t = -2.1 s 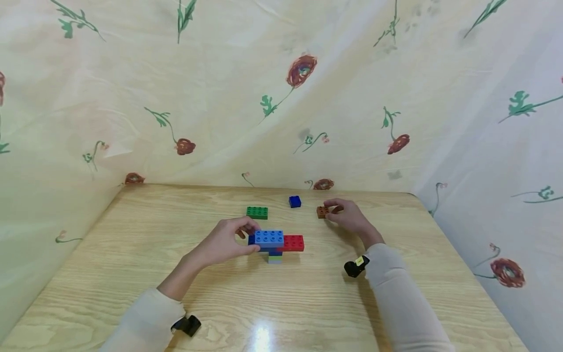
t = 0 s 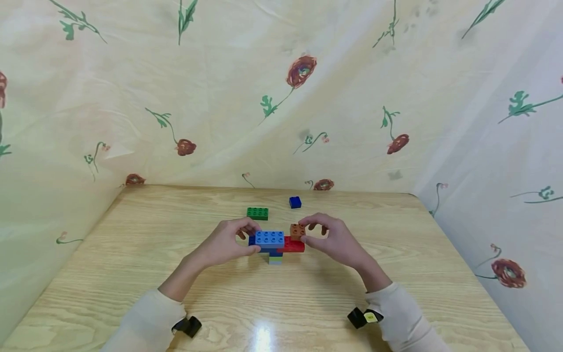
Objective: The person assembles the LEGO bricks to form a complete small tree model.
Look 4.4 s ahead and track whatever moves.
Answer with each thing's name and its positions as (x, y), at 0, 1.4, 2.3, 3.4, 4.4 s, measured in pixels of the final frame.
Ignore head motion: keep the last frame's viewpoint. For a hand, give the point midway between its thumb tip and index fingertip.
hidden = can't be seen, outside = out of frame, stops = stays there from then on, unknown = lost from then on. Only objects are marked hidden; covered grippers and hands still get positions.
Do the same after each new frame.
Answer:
left hand: (270, 241) (272, 241) (272, 240) (272, 234) (264, 203)

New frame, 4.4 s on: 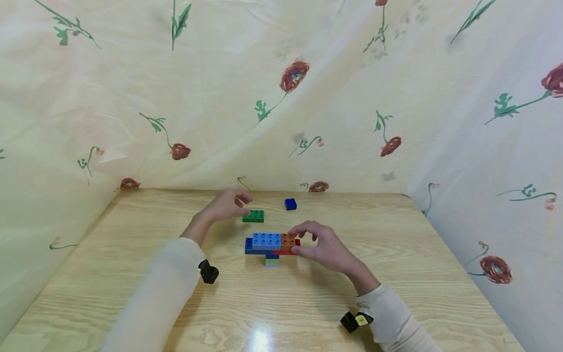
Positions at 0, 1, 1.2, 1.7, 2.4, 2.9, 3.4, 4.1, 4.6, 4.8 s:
long green LEGO brick: (253, 216) (252, 215) (252, 214) (257, 214) (271, 226) (274, 235) stops
left hand: (259, 206) (255, 215) (254, 215) (259, 215) (271, 227) (275, 235) stops

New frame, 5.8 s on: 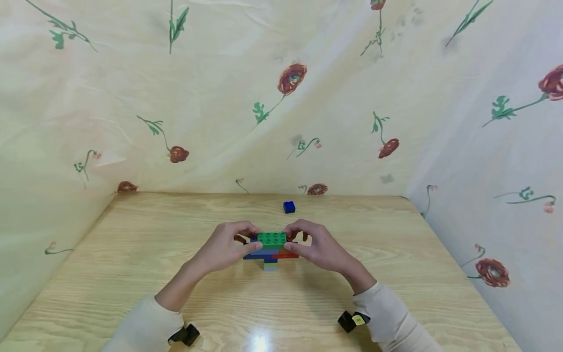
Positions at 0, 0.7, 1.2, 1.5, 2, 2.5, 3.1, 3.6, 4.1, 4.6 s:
small dark blue LEGO brick: (289, 207) (289, 207) (289, 207) (289, 207) (287, 207) (293, 205) (288, 211) (275, 228) (270, 236) (269, 236)
left hand: (271, 241) (271, 240) (271, 240) (271, 240) (271, 240) (271, 240) (271, 240) (271, 241) (271, 241) (278, 232)
right hand: (293, 241) (304, 205) (304, 201) (303, 203) (300, 207) (306, 206) (303, 212) (291, 229) (285, 237) (285, 238)

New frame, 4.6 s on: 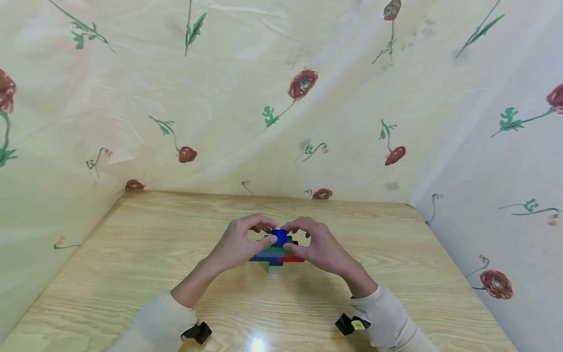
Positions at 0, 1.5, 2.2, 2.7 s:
long green LEGO brick: (278, 246) (282, 227) (274, 236) (277, 232)
small dark blue LEGO brick: (279, 238) (284, 218) (273, 230) (277, 225)
multicolored LEGO tree base assembly: (276, 258) (279, 245) (277, 254) (279, 249)
right hand: (292, 240) (301, 229) (292, 239) (295, 234)

